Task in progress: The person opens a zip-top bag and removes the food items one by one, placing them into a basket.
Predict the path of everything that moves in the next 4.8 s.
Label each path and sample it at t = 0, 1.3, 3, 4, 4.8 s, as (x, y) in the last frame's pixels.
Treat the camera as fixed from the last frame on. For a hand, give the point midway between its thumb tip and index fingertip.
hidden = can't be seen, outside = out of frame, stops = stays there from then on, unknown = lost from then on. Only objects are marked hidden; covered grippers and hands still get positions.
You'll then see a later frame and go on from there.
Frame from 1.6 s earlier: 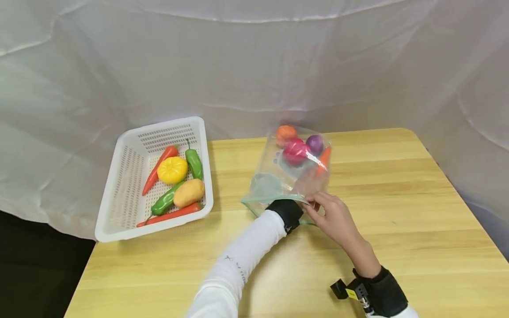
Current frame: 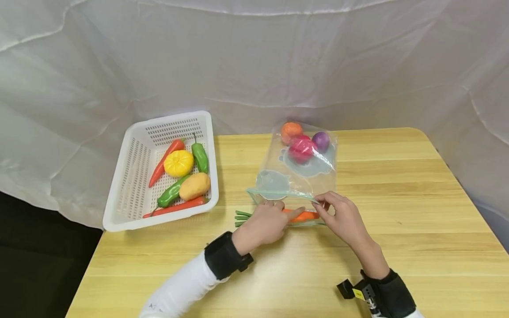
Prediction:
orange carrot with green top: (286, 216) (180, 179) (165, 193) stops
red bell pepper: (301, 149) (301, 149) (301, 149) (305, 151) (309, 160)
left hand: (293, 217) (183, 180) unknown
right hand: (312, 205) (312, 204) (308, 205) (294, 215) (295, 215)

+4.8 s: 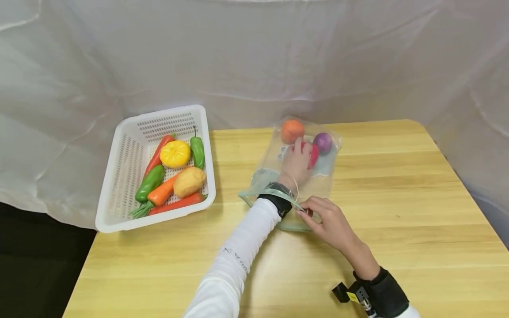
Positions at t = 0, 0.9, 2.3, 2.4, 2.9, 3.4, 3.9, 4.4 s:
red bell pepper: (308, 155) hidden (259, 223) (244, 205) (194, 177) (193, 184) stops
left hand: (307, 157) (300, 204) (259, 231) (243, 216) (198, 181) (197, 177) (189, 177) unknown

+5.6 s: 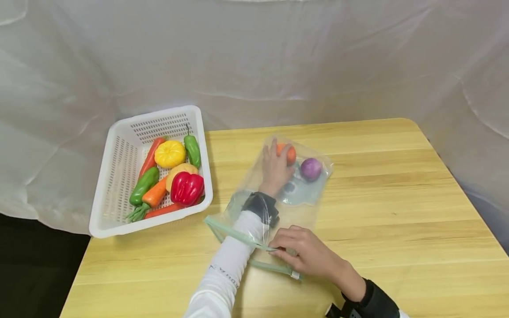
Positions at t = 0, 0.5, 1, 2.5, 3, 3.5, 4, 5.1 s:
clear zip-top bag: (273, 206) (281, 187) (305, 171) (305, 174) (305, 173) (300, 173) (297, 178) (274, 216)
small orange pumpkin: (285, 155) (301, 164) hidden (177, 164) (189, 149) stops
purple onion: (311, 170) (311, 170) (311, 170) (311, 170) (311, 170) (311, 170) (311, 170) (312, 186)
left hand: (290, 157) (301, 163) (311, 193) (172, 166) (181, 171) (260, 219) (301, 196) (315, 185)
right hand: (267, 252) (288, 211) (323, 189) (310, 198) (309, 198) (300, 198) (294, 207) (261, 260)

